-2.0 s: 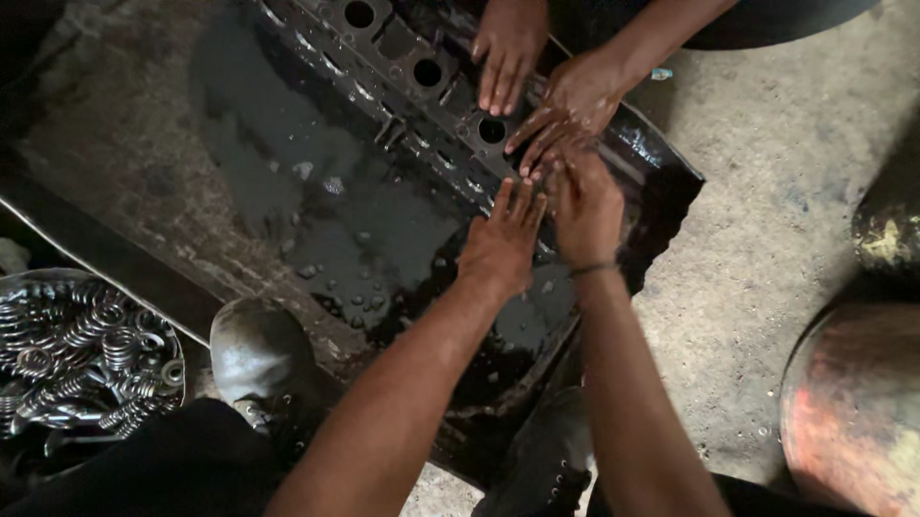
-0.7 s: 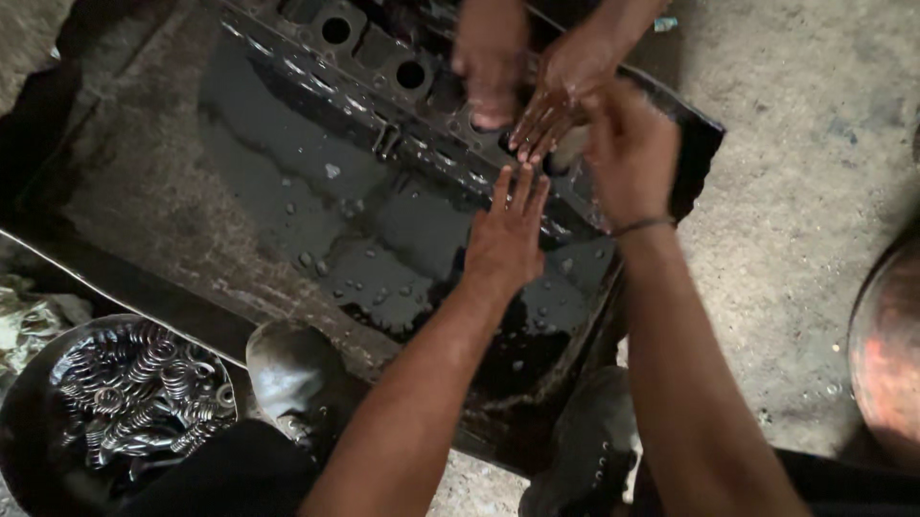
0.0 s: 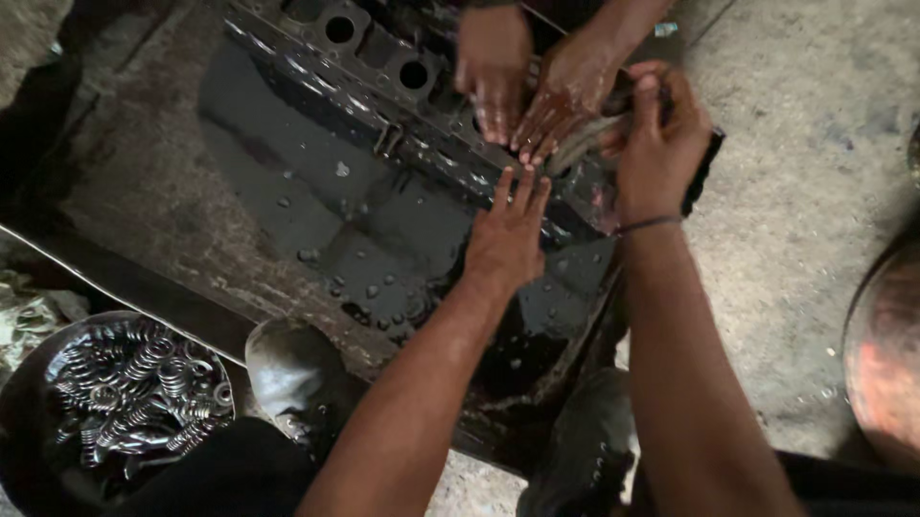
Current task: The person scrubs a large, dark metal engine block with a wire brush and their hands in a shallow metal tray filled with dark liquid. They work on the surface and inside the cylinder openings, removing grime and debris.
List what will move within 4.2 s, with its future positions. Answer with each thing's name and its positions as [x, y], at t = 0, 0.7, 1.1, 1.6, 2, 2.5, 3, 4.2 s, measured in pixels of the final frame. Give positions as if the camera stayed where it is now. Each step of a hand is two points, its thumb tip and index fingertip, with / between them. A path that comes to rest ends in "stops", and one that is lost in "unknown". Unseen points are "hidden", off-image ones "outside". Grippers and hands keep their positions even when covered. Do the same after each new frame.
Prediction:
long wire bottle brush: [589, 135] [592, 142] [584, 140] [570, 160] [544, 155] [598, 142] [586, 155] [482, 139]
small dark scrubbing rag: [621, 98] [640, 137] [620, 108] [634, 116] [645, 123] [658, 131] [614, 144] [518, 129]
left hand: [530, 252]/[542, 177] [531, 252]/[545, 177] [528, 255]/[543, 178] [533, 258]/[546, 182] [534, 261]/[544, 182] [530, 255]/[547, 179] [531, 261]/[547, 182] [503, 190]/[501, 174]
right hand: [647, 90]/[631, 94] [669, 102]/[659, 104] [647, 99]/[634, 99] [579, 127]/[572, 121] [543, 143]/[536, 131] [686, 103]/[677, 101] [637, 124]/[631, 124] [494, 127]/[495, 95]

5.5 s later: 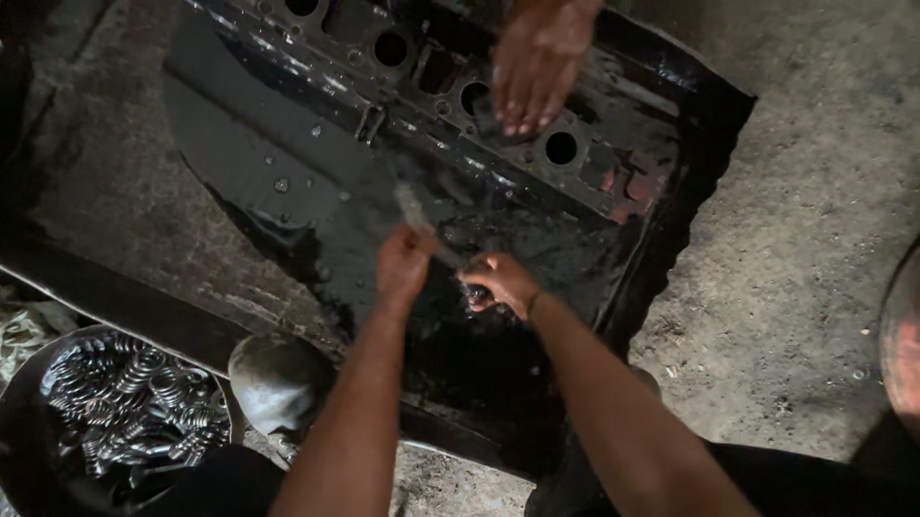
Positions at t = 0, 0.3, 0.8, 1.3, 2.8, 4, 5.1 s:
long wire bottle brush: [418, 220] [419, 204] [481, 159] [503, 131] [594, 110] [596, 116] [590, 123]
small dark scrubbing rag: [476, 292] [518, 209] [591, 108] [561, 113] hidden hidden hidden
left hand: [432, 234]/[427, 235] [434, 220]/[433, 212] [500, 188]/[501, 180] [530, 147]/[525, 113] [525, 227]/[518, 148] [529, 234]/[522, 150] [531, 235]/[523, 149]
right hand: [462, 273]/[462, 274] [499, 170]/[493, 195] [589, 77]/[573, 98] [503, 133]/[513, 100] [630, 84]/[624, 100] [628, 92]/[623, 105] [630, 66]/[618, 94]

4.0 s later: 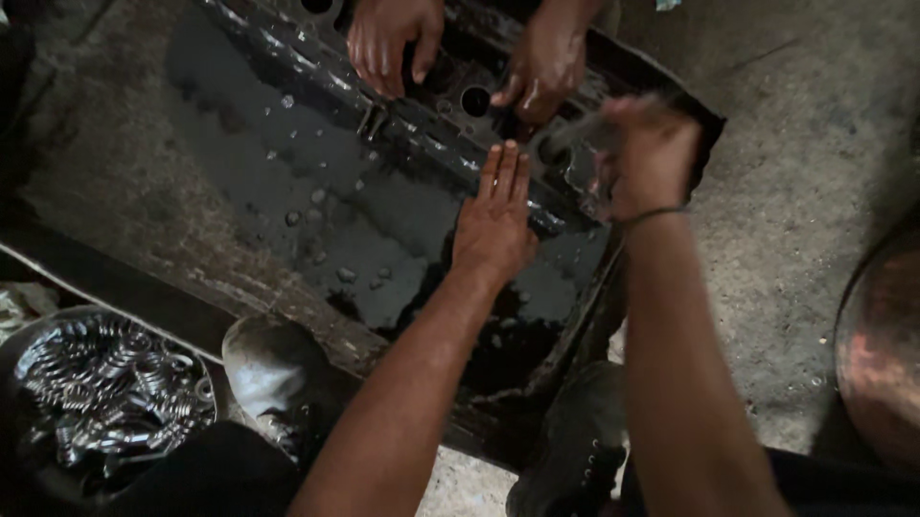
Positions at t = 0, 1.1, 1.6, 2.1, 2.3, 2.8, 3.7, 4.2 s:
long wire bottle brush: [586, 131] [581, 137] [585, 138] [563, 149] [583, 137] [574, 142] [566, 142] [572, 134]
right hand: [616, 110]/[611, 121] [618, 87]/[606, 112] [619, 89]/[616, 112] [589, 102]/[593, 118] [657, 83]/[632, 100] [612, 83]/[610, 114] [602, 100]/[592, 126] [597, 72]/[622, 100]

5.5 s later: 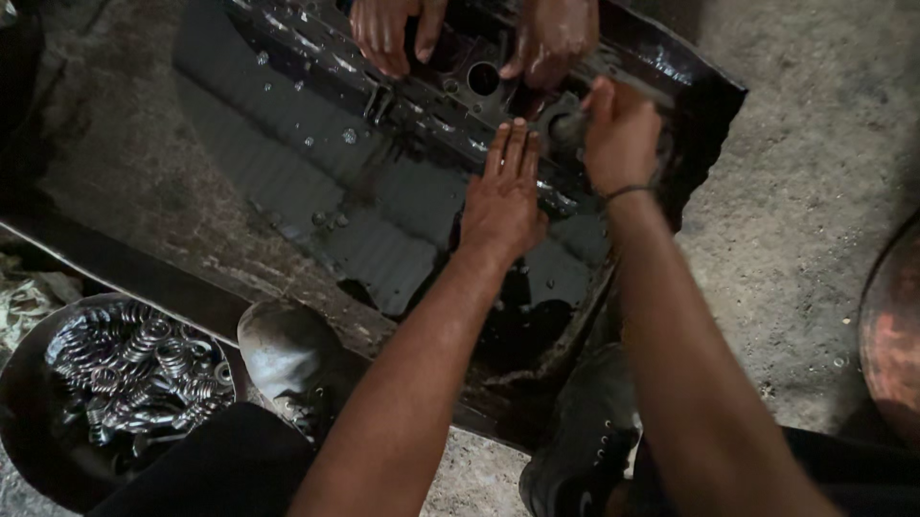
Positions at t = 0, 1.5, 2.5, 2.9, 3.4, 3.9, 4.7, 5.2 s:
long wire bottle brush: [572, 126] [406, 235] [405, 225] [418, 217] [432, 203] [433, 204] [432, 197] [433, 196]
small dark scrubbing rag: hidden hidden [491, 215] [581, 97] [578, 44] [551, 133] hidden hidden
left hand: [539, 217]/[532, 133] [428, 261]/[431, 257] [431, 250]/[432, 244] [443, 237]/[443, 231] [456, 223]/[459, 217] [454, 218]/[457, 209] [453, 212]/[457, 203] [454, 209]/[458, 199]
right hand: [609, 73]/[598, 94] [540, 238]/[570, 231] [476, 171]/[465, 198] [564, 64]/[564, 75] [601, 15]/[584, 31] [544, 131]/[545, 122] [519, 141]/[512, 123] [520, 137]/[506, 123]

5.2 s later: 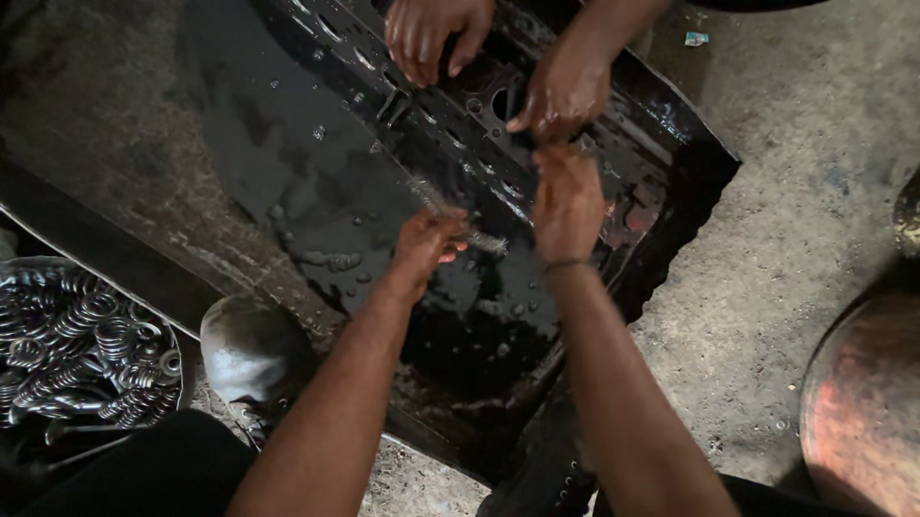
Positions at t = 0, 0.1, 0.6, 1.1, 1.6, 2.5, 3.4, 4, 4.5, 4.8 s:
long wire bottle brush: [438, 207] [438, 206] [433, 199] [453, 180] [603, 141] [589, 167] [610, 163] [602, 157] [591, 160] [590, 168]
left hand: [458, 225]/[462, 215] [458, 223]/[461, 215] [455, 219]/[457, 206] [469, 201]/[475, 184] [526, 192]/[526, 140] [529, 255]/[527, 184] [528, 256]/[537, 184] stops
right hand: [545, 172]/[535, 156] [560, 155]/[550, 143] [583, 188]/[589, 185] [494, 217]/[498, 212] [714, 68]/[685, 73] [648, 123]/[633, 130] [689, 101]/[674, 113] [636, 116]/[615, 127] [619, 130]/[609, 127] [622, 126]/[615, 120]

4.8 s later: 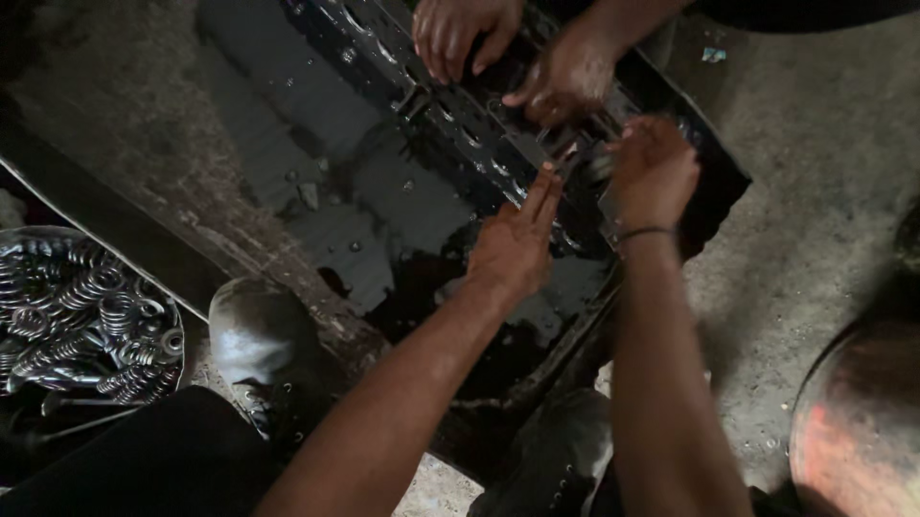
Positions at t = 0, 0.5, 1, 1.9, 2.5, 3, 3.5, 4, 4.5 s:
long wire bottle brush: [602, 165] [604, 168] [638, 141] [614, 163] [665, 146] hidden hidden hidden hidden
left hand: [533, 246]/[555, 176] [537, 252]/[555, 177] [540, 254]/[553, 179] [538, 255]/[556, 177] [528, 200]/[542, 170] [381, 218]/[407, 225] [352, 223]/[337, 225] [450, 223]/[451, 224] [436, 281]/[431, 283]
right hand: [636, 125]/[630, 119] [629, 135]/[622, 131] [711, 90]/[699, 93] [701, 127]/[658, 117] [778, 52]/[772, 51] [443, 239]/[450, 230] [501, 277]/[506, 266] [480, 251]/[476, 246] [479, 226]/[522, 195]

